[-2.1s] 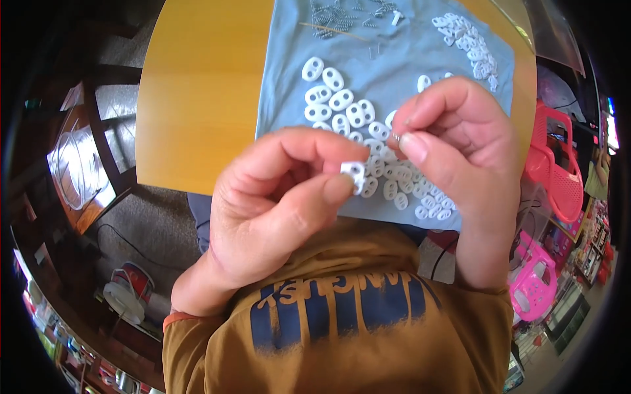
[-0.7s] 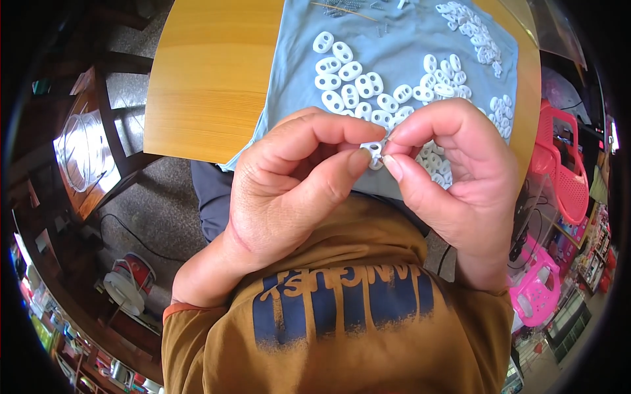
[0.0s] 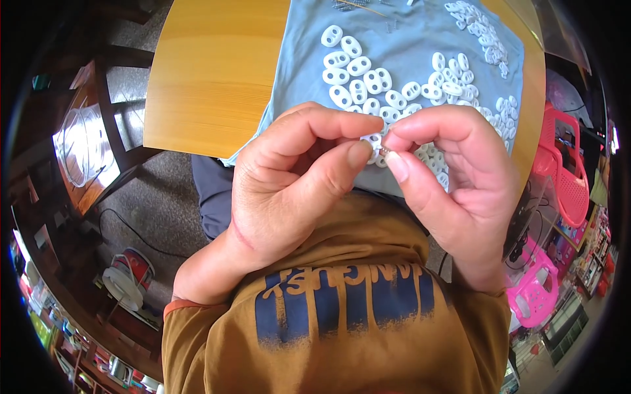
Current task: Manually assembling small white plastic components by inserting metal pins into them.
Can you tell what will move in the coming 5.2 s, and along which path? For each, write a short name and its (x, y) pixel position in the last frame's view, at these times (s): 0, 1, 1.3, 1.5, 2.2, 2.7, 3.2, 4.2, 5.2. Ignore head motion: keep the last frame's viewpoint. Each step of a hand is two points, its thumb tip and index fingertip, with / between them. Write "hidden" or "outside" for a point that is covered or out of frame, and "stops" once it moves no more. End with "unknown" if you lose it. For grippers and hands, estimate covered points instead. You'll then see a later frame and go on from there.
white plastic cord-lock insert: (372, 147) (372, 142) (370, 150) (359, 154) (347, 133) (349, 132) (389, 139) (386, 140) (389, 147)
small metal spring: (383, 152) (382, 142) (377, 140) (373, 139) (362, 134) (365, 134) (404, 135) (402, 135) hidden
white oval cord-lock shell: (438, 61) (438, 61) (438, 61) (438, 61) (441, 62) (457, 76) (418, 111) (421, 131) (415, 133)
left hand: (359, 158)/(373, 128) (361, 153)/(369, 124) (360, 162)/(370, 137) (355, 168)/(363, 143) (338, 141)/(339, 113) (339, 140)/(340, 111) (377, 143)/(379, 121) (377, 143)/(379, 127) (382, 152)/(384, 132)
right hand: (401, 163)/(403, 130) (395, 150)/(395, 125) (385, 151)/(392, 150) (376, 157)/(386, 159) (453, 65)/(452, 52) (459, 84)/(451, 67) (450, 120)/(427, 92) (433, 133)/(411, 104) (427, 138)/(421, 118)

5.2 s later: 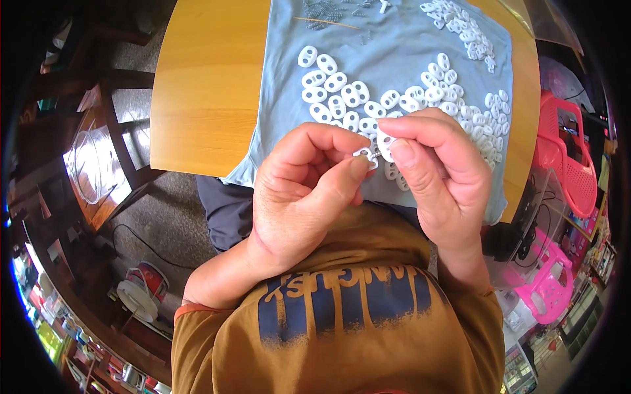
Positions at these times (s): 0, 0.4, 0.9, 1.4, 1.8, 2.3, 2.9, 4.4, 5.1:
white plastic cord-lock insert: (365, 159) (367, 158) (375, 160) (382, 169) (388, 172) (386, 177) hidden hidden hidden
white oval cord-lock shell: (386, 144) (381, 152) (384, 149) (390, 155) (393, 160) (386, 172) (389, 177) (388, 187) (389, 183)
left hand: (358, 164)/(359, 145) (359, 168)/(360, 146) (362, 179)/(364, 128) (368, 184)/(372, 130) (370, 192)/(379, 136) (370, 197)/(375, 158) (370, 202)/(377, 153) (369, 202)/(376, 163) (370, 202)/(376, 167)
right hand: (399, 147)/(390, 128) (391, 151)/(386, 135) (390, 176)/(378, 120) (396, 186)/(381, 123) (396, 182)/(385, 129) (391, 185)/(382, 146) (391, 195)/(393, 143) (388, 199)/(392, 161) (391, 195)/(389, 157)

